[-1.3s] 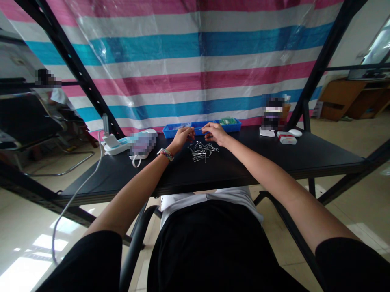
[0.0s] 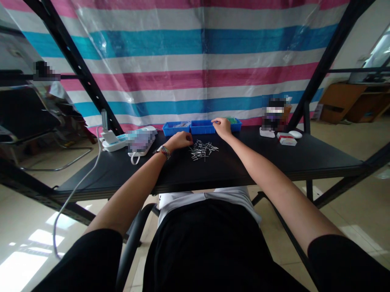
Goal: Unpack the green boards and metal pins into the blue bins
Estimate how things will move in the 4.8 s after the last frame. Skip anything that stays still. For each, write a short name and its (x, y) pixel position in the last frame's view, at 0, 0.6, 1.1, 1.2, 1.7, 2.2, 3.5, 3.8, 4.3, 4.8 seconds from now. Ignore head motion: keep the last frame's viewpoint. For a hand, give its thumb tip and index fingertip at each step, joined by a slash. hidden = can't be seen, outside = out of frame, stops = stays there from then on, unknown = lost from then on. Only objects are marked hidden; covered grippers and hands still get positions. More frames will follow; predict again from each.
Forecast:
thin metal pin: hidden (198, 130) (199, 130) (197, 128) (196, 126) (199, 127) (199, 128) (206, 125) (216, 119) hidden
left hand: (192, 144)/(192, 143) (198, 132)/(195, 130) (201, 131)/(195, 130) (198, 126)/(193, 130) (196, 124)/(191, 132) (197, 127)/(194, 129) (196, 129)/(194, 132) (195, 136)/(195, 136) (193, 142)/(196, 141) (193, 141)/(192, 140)
right hand: (215, 124)/(211, 124) (199, 131)/(200, 134) (198, 129)/(201, 131) (199, 129)/(201, 129) (199, 128)/(201, 127) (201, 128)/(204, 127) (201, 129)/(205, 127) (205, 124)/(209, 123) (217, 120)/(217, 120) unknown

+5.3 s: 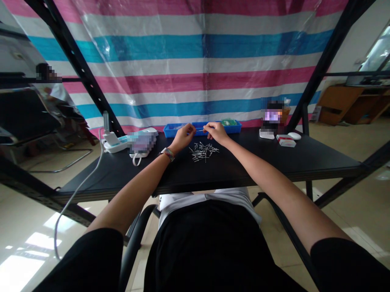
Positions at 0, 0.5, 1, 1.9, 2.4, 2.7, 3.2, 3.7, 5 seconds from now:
thin metal pin: (200, 130) (200, 129) (199, 130) (200, 131) (199, 130) (200, 130) (202, 131) (215, 123) hidden
left hand: (196, 132)/(195, 132) (199, 131)/(194, 128) (196, 129)/(194, 134) (197, 133)/(194, 133) (197, 129)/(195, 135) (197, 131)/(194, 135) (196, 135)/(195, 135) (195, 142)/(197, 142) (199, 136)/(195, 135)
right hand: (202, 127)/(205, 132) (201, 127)/(206, 129) (202, 131)/(204, 129) (203, 131)/(206, 129) (202, 131)/(206, 130) (200, 132)/(206, 130) (202, 132)/(206, 130) (216, 124)/(216, 123) (200, 131)/(201, 134)

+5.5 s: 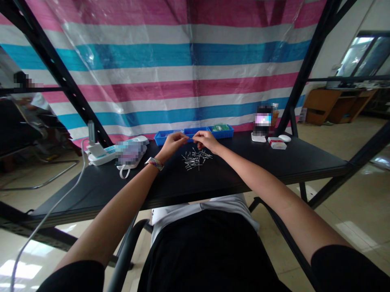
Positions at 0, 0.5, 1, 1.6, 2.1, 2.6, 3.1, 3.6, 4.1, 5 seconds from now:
thin metal pin: (191, 138) (190, 136) (191, 135) (190, 137) (192, 136) (204, 129) hidden hidden hidden hidden
left hand: (190, 138)/(187, 142) (189, 137)/(185, 141) (187, 134)/(185, 142) (188, 139)/(186, 141) (188, 140)/(186, 141) (187, 154)/(187, 153) (188, 146)/(188, 143) (190, 141)/(186, 137) (188, 136)/(184, 143) (188, 136)/(183, 139)
right hand: (190, 138)/(194, 139) (192, 137)/(194, 137) (193, 137)/(196, 133) (192, 138)/(196, 136) (196, 134)/(199, 134) (205, 131)/(202, 133) (193, 141)/(193, 144) (189, 140)/(191, 144) (188, 138)/(189, 137) (189, 135)/(192, 135)

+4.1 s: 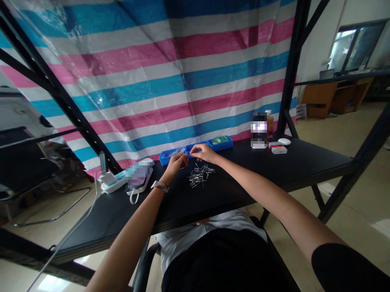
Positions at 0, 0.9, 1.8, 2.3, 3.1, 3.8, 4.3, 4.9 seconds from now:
thin metal pin: (189, 154) (190, 152) (190, 153) (191, 154) (191, 154) (200, 146) hidden hidden
left hand: (189, 153)/(186, 160) (189, 154)/(185, 157) (191, 155)/(186, 158) (189, 153)/(187, 160) (189, 155)/(187, 159) (185, 158)/(185, 159) (181, 170)/(181, 169) (184, 171)/(184, 171)
right hand: (190, 155)/(191, 154) (191, 152)/(193, 152) (190, 152)/(194, 157) (190, 154)/(194, 154) (194, 154)/(194, 151) (199, 145)/(201, 145) (204, 149)/(199, 149) (198, 156)/(195, 159)

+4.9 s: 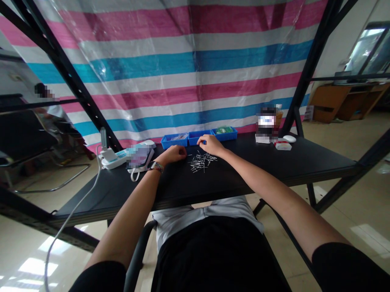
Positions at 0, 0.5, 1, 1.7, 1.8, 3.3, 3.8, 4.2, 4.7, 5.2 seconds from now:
thin metal pin: (188, 156) (194, 144) (194, 140) (195, 140) (196, 140) hidden hidden hidden hidden hidden
left hand: (185, 157)/(185, 157) (194, 143)/(191, 143) (192, 139)/(190, 145) (193, 142)/(190, 145) (193, 141)/(190, 145) (279, 186)/(275, 187) (369, 273)/(333, 254) unknown
right hand: (201, 144)/(198, 146) (195, 141)/(197, 144) (197, 140)/(198, 139) (197, 139)/(199, 139) (197, 140)/(200, 138) (196, 133)/(194, 134) (182, 148)/(180, 151) (185, 148)/(183, 151) (187, 149)/(184, 152) (199, 153)/(192, 156)

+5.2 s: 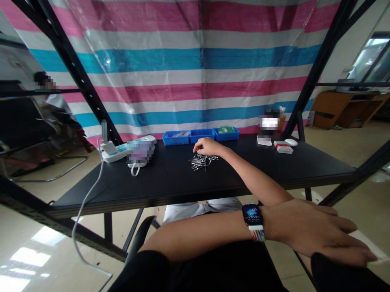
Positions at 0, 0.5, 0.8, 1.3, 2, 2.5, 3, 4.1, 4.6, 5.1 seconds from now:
thin metal pin: hidden (192, 156) (191, 153) (193, 141) (208, 135) (205, 136) (205, 137) (208, 128) hidden hidden
left hand: (377, 291)/(355, 273) (379, 276)/(337, 262) (369, 269)/(336, 263) (372, 266)/(349, 259) (206, 134)/(204, 141) (202, 136)/(200, 141) (203, 138)/(200, 140) (197, 135)/(195, 139) (196, 151)/(201, 151) (199, 145)/(200, 145)
right hand: (200, 151)/(193, 154) (197, 155)/(193, 156) (196, 153)/(194, 153) (195, 142)/(195, 141) (207, 136)/(212, 135) (206, 138)/(209, 137) (208, 137)/(211, 136) (209, 130)/(210, 129) (209, 138)/(209, 140) (204, 145)/(203, 146)

